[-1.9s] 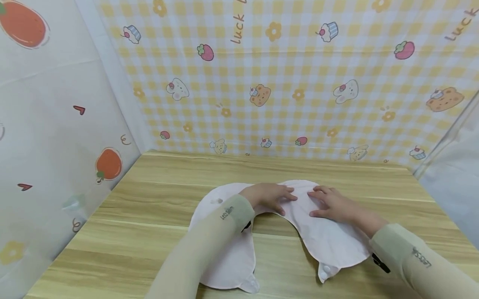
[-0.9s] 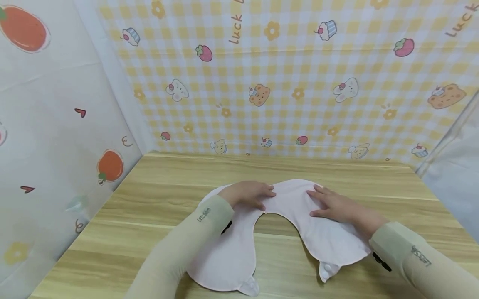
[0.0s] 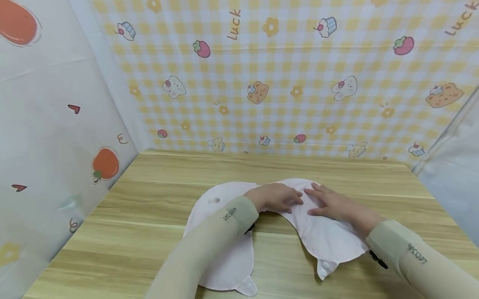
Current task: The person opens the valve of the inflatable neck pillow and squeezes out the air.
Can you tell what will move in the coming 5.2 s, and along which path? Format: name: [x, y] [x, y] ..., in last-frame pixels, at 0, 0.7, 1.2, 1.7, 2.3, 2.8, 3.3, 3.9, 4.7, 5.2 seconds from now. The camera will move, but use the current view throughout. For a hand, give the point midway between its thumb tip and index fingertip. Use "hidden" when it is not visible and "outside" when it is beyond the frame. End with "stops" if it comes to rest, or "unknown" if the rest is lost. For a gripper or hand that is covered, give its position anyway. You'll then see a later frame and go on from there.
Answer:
pale pink inflatable neck pillow: [290, 215] [283, 208] [280, 207] [279, 208] [278, 206] [277, 205] [276, 203] [269, 202] stops
left hand: [295, 209] [279, 207] [275, 208] [275, 208] [272, 207] [270, 207] [265, 207] [252, 209] [239, 209] [225, 208]
right hand: [304, 202] [303, 203] [302, 204] [292, 203] [289, 201] [281, 199] stops

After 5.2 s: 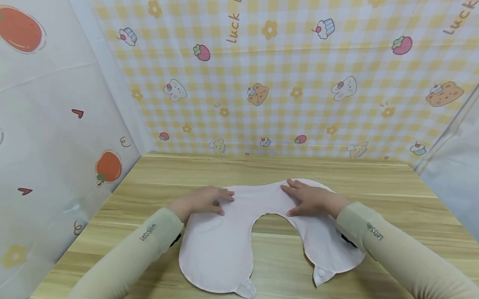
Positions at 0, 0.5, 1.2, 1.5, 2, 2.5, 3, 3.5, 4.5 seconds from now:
pale pink inflatable neck pillow: [268, 202] [269, 202] [268, 201] [269, 201] [275, 205] [272, 208] [264, 201] [255, 204] [255, 203]
left hand: [226, 209] [217, 209] [212, 205] [245, 199] [273, 205] [267, 210] [246, 212] [242, 212] [212, 211]

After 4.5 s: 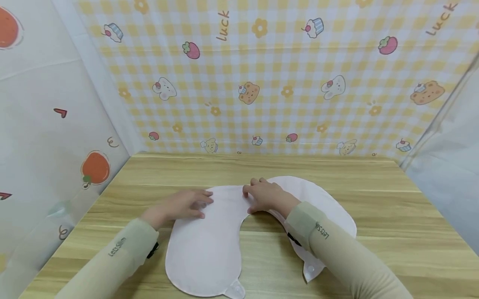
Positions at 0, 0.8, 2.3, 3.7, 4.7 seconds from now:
pale pink inflatable neck pillow: [247, 202] [250, 194] [257, 189] [257, 189] [260, 185]
left hand: [204, 211] [198, 200] [207, 268] [195, 242] [212, 227]
right hand: [244, 208] [249, 198] [229, 256] [221, 232] [225, 204]

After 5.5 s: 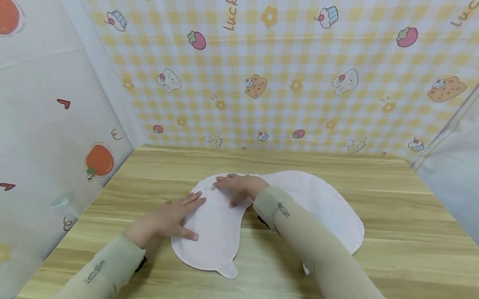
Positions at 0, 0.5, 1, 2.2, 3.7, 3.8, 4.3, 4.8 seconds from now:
left hand: [199, 219] [205, 197] [213, 189] [192, 217] [203, 234] [205, 235] [218, 213] [200, 215]
right hand: [217, 196] [221, 190] [218, 196] [225, 209] [217, 204] [218, 203] [223, 198] [225, 198]

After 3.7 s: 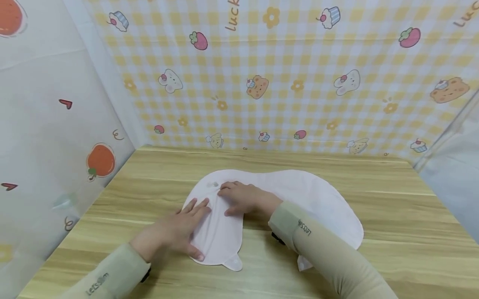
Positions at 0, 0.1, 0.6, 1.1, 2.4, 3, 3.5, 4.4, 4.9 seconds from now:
left hand: [204, 234] [206, 235] [219, 214] [201, 216] [213, 186] [216, 194] [211, 198] [226, 190] [213, 190]
right hand: [218, 205] [219, 203] [224, 199] [226, 199] [227, 190] [239, 192] [259, 189] [275, 187] [289, 191]

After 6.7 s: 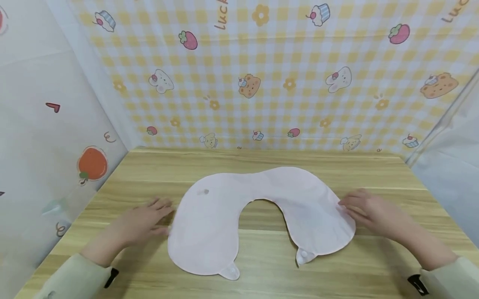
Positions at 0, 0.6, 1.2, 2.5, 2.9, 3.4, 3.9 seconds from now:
left hand: [174, 220] [208, 208] [223, 216] [267, 208] [258, 184] [256, 183] unknown
right hand: [339, 212] [289, 213] [281, 220] [309, 195] [298, 188] [301, 192] unknown

